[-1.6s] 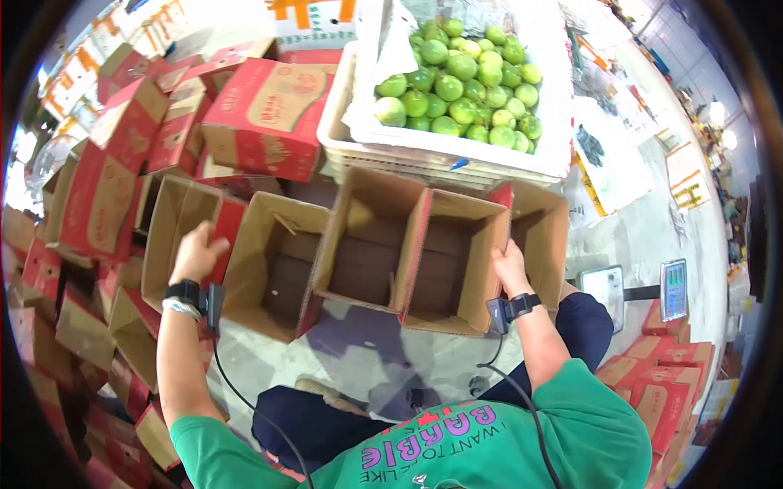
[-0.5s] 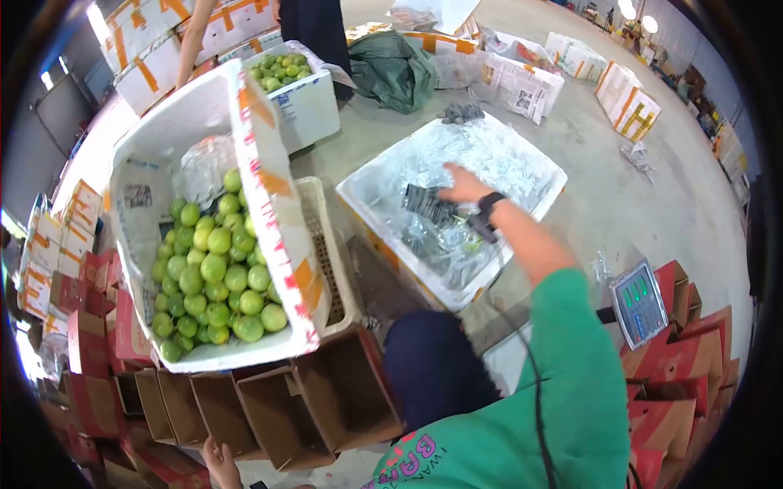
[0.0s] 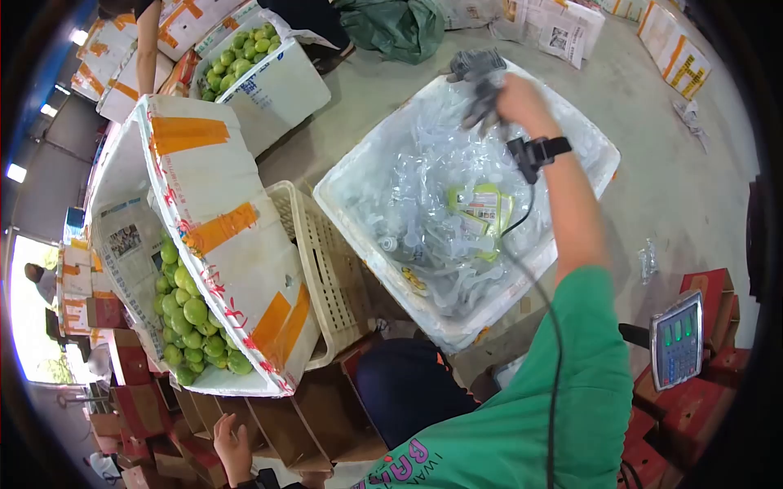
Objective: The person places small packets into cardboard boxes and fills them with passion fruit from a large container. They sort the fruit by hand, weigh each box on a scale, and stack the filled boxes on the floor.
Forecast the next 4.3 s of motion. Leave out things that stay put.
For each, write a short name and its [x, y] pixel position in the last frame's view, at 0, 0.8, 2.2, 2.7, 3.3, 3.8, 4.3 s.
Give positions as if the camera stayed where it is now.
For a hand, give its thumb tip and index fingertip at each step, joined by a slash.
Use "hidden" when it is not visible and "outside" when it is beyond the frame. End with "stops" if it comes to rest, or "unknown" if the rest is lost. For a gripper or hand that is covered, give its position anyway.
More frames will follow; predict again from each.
dark gray work glove: [485, 103] [534, 92] stops
bunch of clear plastic packets: hidden [478, 150] [279, 456] [257, 456] [218, 466] [208, 473] [194, 473]
left hand: [240, 431]/[231, 419] [277, 425]/[270, 413] [269, 459]/[273, 452] [249, 457]/[255, 448] [215, 465]/[217, 463] [204, 474]/[199, 467] [188, 472]/[185, 463]
right hand: [500, 95]/[500, 93] [471, 172]/[463, 148] [315, 431]/[328, 415] [267, 443]/[268, 435] [215, 446]/[214, 436] [207, 469]/[206, 461] [177, 434]/[172, 425]

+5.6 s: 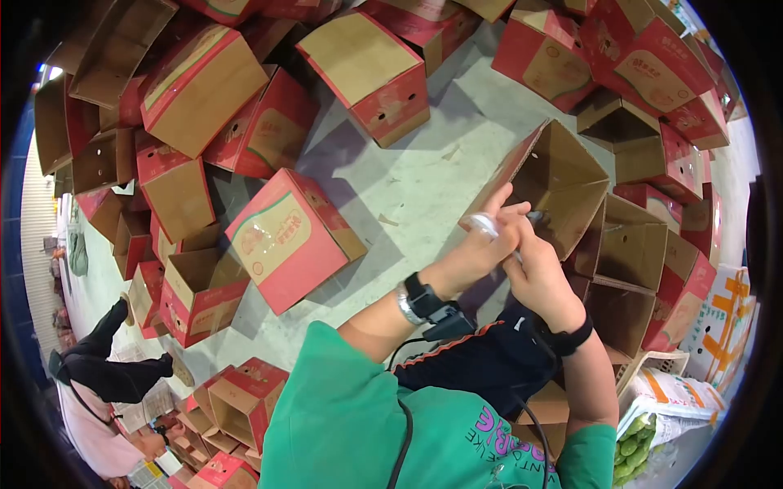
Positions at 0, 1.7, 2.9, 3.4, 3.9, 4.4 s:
left hand: [510, 241]/[500, 191] [578, 473]/[596, 471] outside outside outside outside
right hand: [504, 256]/[506, 223] outside outside outside outside outside

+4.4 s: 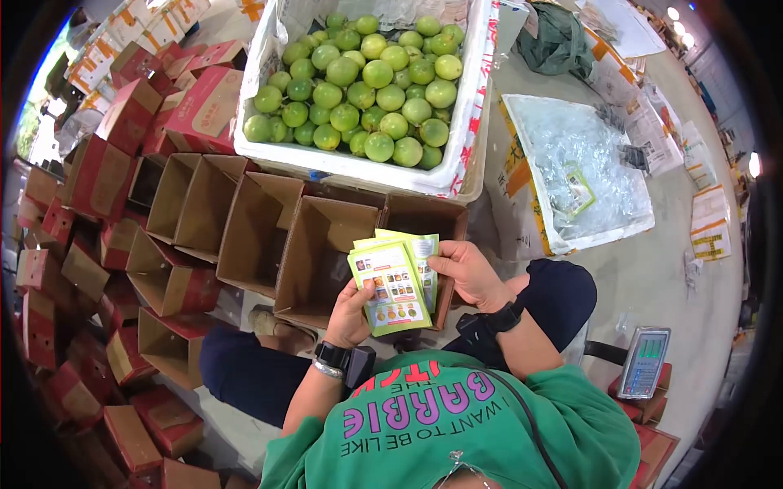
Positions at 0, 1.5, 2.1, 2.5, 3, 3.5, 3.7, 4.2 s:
stack of green leaflets: [394, 282] [288, 286] [264, 276] [231, 258] [211, 248] [190, 234] [176, 231] [161, 230]
left hand: [371, 283]/[380, 273] [253, 291]/[263, 280] [229, 281]/[238, 268] [193, 265]/[198, 252] [172, 254]/[176, 241] [151, 240]/[153, 229] [144, 238]/[146, 227] [123, 237]/[125, 228]
right hand: [429, 258]/[422, 257] [311, 263]/[315, 262] [244, 266]/[247, 267] [215, 248]/[219, 249] [207, 220]/[212, 220] [172, 212]/[174, 214] [207, 193]/[215, 190] [138, 210]/[140, 211]

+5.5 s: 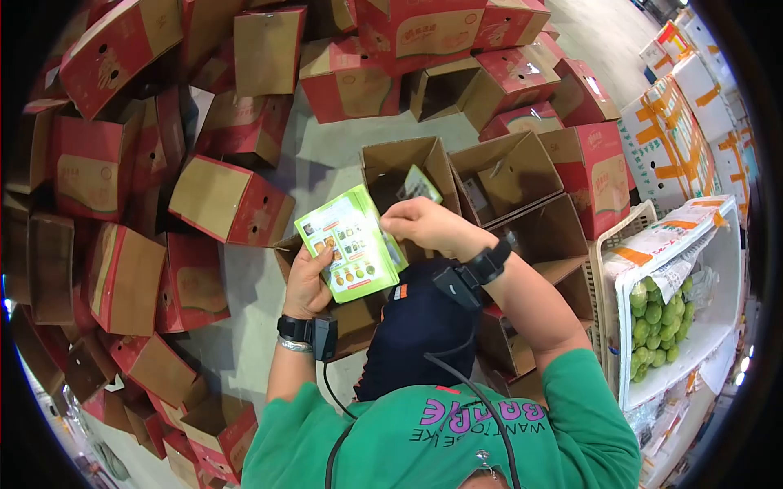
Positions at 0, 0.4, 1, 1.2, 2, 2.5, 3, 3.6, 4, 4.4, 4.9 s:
stack of green leaflets: [349, 243] [309, 272] [375, 247] [525, 264] [608, 437] stops
red and brown cardboard box: [570, 321] [570, 321] [570, 321] [568, 326] [557, 348] [568, 367] [593, 362] [593, 362] [553, 329] [525, 303] [525, 303]
left hand: [329, 248]/[332, 229] [281, 290]/[280, 274] [424, 295]/[427, 267] [595, 348]/[604, 329] [539, 377]/[553, 359] [554, 396]/[562, 380] [446, 285]/[415, 253] [588, 321]/[598, 298] [545, 382]/[551, 358] [597, 364]/[605, 349] [689, 227]/[693, 213]
right hand: [385, 224]/[386, 229] [326, 267]/[338, 272] [474, 320]/[467, 303] [616, 366]/[621, 350] [598, 413]/[593, 416] [630, 437]/[626, 437] [636, 432]/[631, 433] [653, 403]/[648, 406] [644, 463]/[642, 460] [666, 429]/[669, 424] [701, 347]/[699, 350]

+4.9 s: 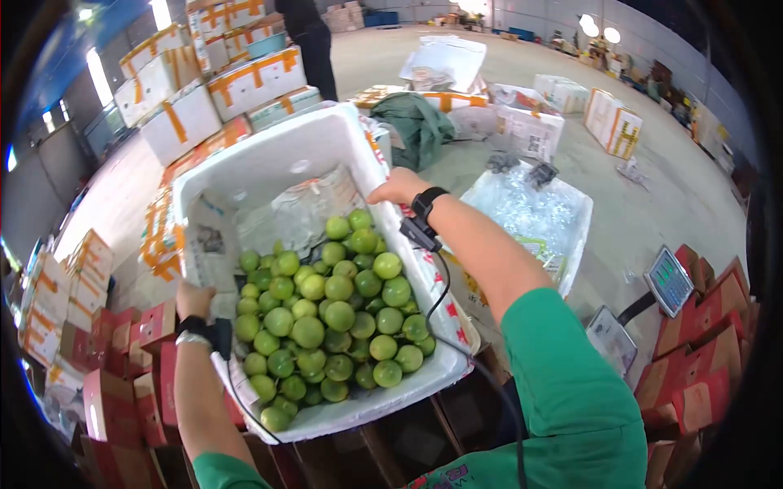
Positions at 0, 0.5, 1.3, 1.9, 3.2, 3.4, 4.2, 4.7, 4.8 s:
white foam fruit crate: [316, 275] [305, 359] [315, 369] [421, 337] [292, 338] [205, 346] [149, 404] [150, 416] [149, 417]
crumpled newspaper sheets: [312, 205] [329, 247] [380, 353] [467, 315] [362, 313] [294, 330] [182, 422] [213, 458] [200, 455]
left hand: [213, 289]/[199, 281] [164, 390]/[131, 373] [173, 417]/[142, 398] [225, 431]/[179, 366] [118, 374]/[110, 357] [94, 397]/[84, 381] [116, 472]/[103, 463] [133, 483]/[123, 477] outside/[131, 482]
right hand: [375, 198]/[387, 190] [474, 254]/[475, 243] [498, 271]/[499, 247] [606, 261]/[605, 243] [471, 192]/[469, 164] [361, 174]/[369, 125] [174, 453]/[168, 440] [190, 472]/[184, 463] [192, 482]/[187, 473]

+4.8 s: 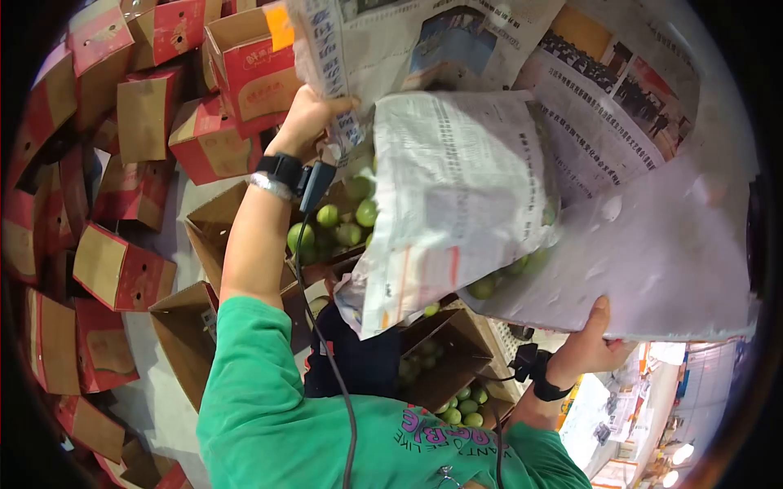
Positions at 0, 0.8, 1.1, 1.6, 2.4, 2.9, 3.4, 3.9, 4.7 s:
white foam fruit crate: [532, 165] [540, 73] [526, 82] [514, 95] [469, 55] [475, 26] [476, 38] [492, 117] [510, 125]
crumpled newspaper sheets: [447, 208] [415, 269] [423, 280] [440, 267] [422, 267] [422, 267] [422, 267] [462, 262] [525, 193]
left hand: [354, 99]/[357, 85] [323, 134]/[319, 107] [322, 123]/[322, 103] [348, 85]/[340, 61] [279, 125]/[265, 99] [272, 109]/[255, 86] [296, 112]/[275, 93] [332, 75]/[318, 56] [380, 75]/[372, 46]
right hand: [607, 296]/[626, 297] [611, 302]/[646, 289] [625, 288]/[648, 279] [653, 248]/[672, 247] [650, 200]/[679, 188] [688, 208]/[710, 197] [490, 297]/[554, 227] [518, 267]/[513, 243] [707, 100]/[700, 70]

